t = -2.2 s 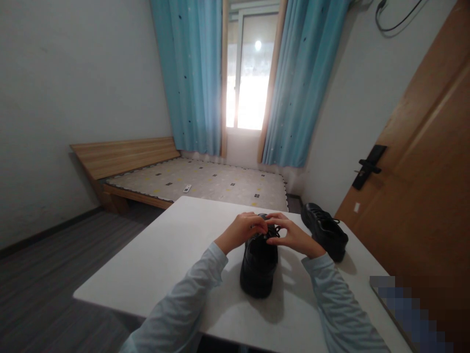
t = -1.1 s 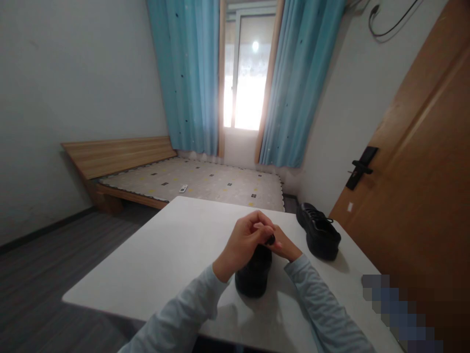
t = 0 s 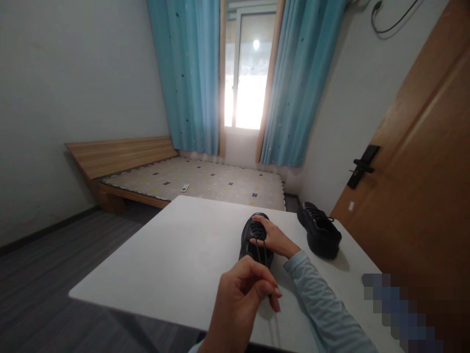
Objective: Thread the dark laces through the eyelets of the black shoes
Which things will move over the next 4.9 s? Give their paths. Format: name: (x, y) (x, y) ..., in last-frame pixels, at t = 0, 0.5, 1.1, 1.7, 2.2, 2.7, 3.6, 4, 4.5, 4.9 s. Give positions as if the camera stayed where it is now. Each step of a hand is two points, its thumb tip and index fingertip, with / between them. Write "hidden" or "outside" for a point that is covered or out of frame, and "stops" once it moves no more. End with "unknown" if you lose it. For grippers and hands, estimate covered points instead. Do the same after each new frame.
black shoe: (255, 245) (255, 259) stops
dark shoelace: (263, 253) (260, 212) (260, 216) (264, 217) (256, 215) (254, 223) (263, 225) stops
left hand: (275, 279)/(272, 288) (259, 190)/(257, 191) (255, 210)/(252, 206) (266, 223)/(259, 231) (259, 214)/(257, 216) (262, 218)/(262, 217) (264, 227)/(260, 227) (265, 234)/(262, 224) (263, 228)/(264, 228) (263, 230)/(257, 229)
right hand: (251, 242)/(252, 219) (252, 241)/(250, 223) (266, 221)/(265, 227) (267, 217)/(267, 221) (265, 218)/(263, 219) (255, 229)/(251, 230) (264, 220)/(264, 224) (265, 218)/(264, 220) (268, 216)/(263, 218) (273, 216)/(266, 219)

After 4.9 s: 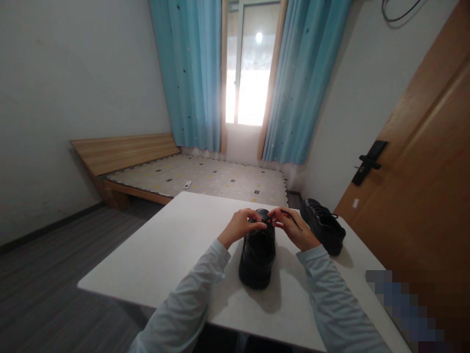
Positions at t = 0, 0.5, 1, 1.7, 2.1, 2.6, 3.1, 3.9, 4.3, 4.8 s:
dark shoelace: (269, 220) (266, 222) (263, 216) (262, 228) (264, 231) (264, 231) (269, 228) (267, 233) (266, 231) (266, 225)
left hand: (267, 225)/(261, 224) (261, 213)/(258, 221) (253, 202)/(254, 208) (247, 200)/(243, 207) (252, 203)/(245, 209) (253, 206)/(246, 212) (264, 232)/(262, 228) (256, 229)/(257, 228) (251, 230)/(255, 230) (248, 224)/(253, 229)
right hand: (277, 212)/(269, 214) (277, 213)/(274, 217) (282, 206)/(281, 217) (284, 211)/(286, 220) (280, 216)/(279, 226) (279, 219)/(281, 229) (272, 216)/(271, 213) (274, 245)/(278, 245) (272, 233)/(267, 236) (271, 227)/(262, 222)

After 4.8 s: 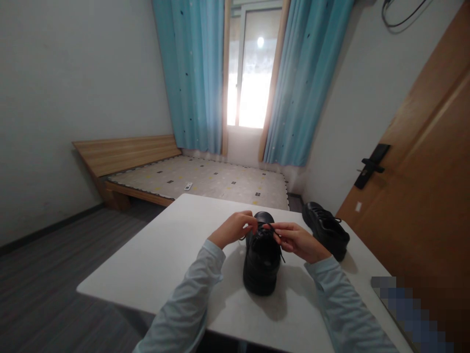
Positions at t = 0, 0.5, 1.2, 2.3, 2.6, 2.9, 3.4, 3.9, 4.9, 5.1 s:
dark shoelace: (269, 229) (263, 228) (258, 227) (262, 232) (264, 233) (264, 236) (263, 242) (263, 242) (270, 215) (270, 215)
left hand: (251, 228)/(256, 233) (260, 228)/(262, 229) (261, 221)/(259, 223) (264, 230)/(264, 231) (261, 231)/(260, 233) (258, 232)/(256, 235) (254, 236)/(251, 238) (254, 237)/(252, 238) (249, 223)/(249, 225) (248, 226)/(248, 227)
right hand: (274, 231)/(265, 227) (274, 233)/(265, 227) (272, 229)/(265, 224) (268, 232)/(268, 233) (275, 231)/(277, 235) (278, 235)/(280, 238) (280, 243)/(281, 245) (277, 244)/(280, 246) (257, 278)/(260, 257) (258, 282)/(258, 269)

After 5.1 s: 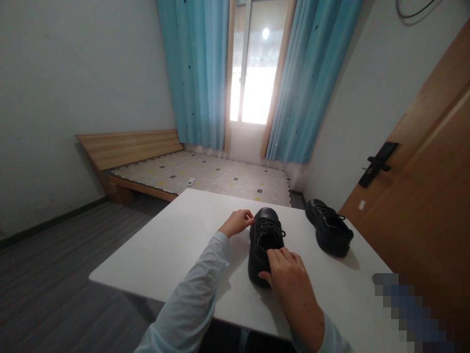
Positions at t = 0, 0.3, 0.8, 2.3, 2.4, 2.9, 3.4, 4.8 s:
black shoe: (266, 246) (266, 245) (295, 229) (295, 215) (294, 211) (294, 211) (298, 216) (267, 233)
left hand: (254, 220)/(254, 221) (253, 220)/(253, 221) (252, 220)/(253, 221) (252, 222)/(253, 223) (253, 222)/(254, 224) (256, 223)/(257, 225) (257, 225)/(259, 227) (253, 209)/(252, 208)
right hand: (265, 273)/(265, 260) (271, 268)/(271, 264) (299, 235)/(300, 231) (299, 223)/(297, 216) (291, 224)/(290, 220) (286, 223)/(282, 223) (297, 223)/(302, 214) (268, 253)/(265, 252)

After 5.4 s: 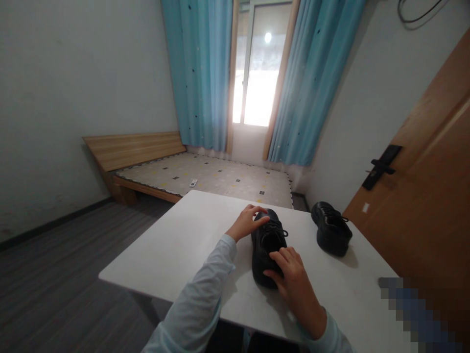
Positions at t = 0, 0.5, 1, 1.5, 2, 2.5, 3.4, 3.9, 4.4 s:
dark shoelace: (273, 227) (273, 227) (272, 228) (274, 224) (279, 225) (287, 228) (271, 223) stops
left hand: (268, 219)/(267, 213) (275, 238)/(278, 223) (274, 237)/(276, 223) (271, 231)/(275, 221) (271, 231)/(274, 220) (272, 232)/(274, 221) (261, 209)/(257, 211) (267, 218)/(267, 216) (268, 231)/(271, 226)
right hand: (269, 266)/(267, 262) (280, 238)/(283, 241) (268, 238)/(275, 233) (276, 231)/(277, 234) (286, 225)/(292, 229) (309, 214)/(310, 219) (277, 231)/(273, 228) stops

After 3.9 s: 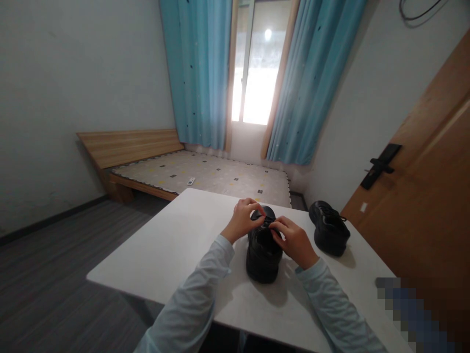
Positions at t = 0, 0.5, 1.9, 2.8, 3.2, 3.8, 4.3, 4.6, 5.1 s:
dark shoelace: (267, 223) (267, 226) (267, 226) (268, 226) (270, 227) (271, 228) (273, 229) (276, 234) (271, 226)
left hand: (263, 218)/(263, 216) (264, 231)/(268, 227) (263, 231)/(267, 227) (265, 231)/(268, 227) (266, 231)/(269, 226) (268, 231)/(269, 227) (265, 229)/(266, 226) stops
right hand: (273, 230)/(268, 229) (272, 230)/(269, 230) (272, 231)/(268, 230) (273, 230)/(269, 229) (275, 229)/(273, 227) (277, 234)/(270, 229) (273, 227)/(275, 228) (284, 216)/(284, 217) (276, 227)/(277, 230)

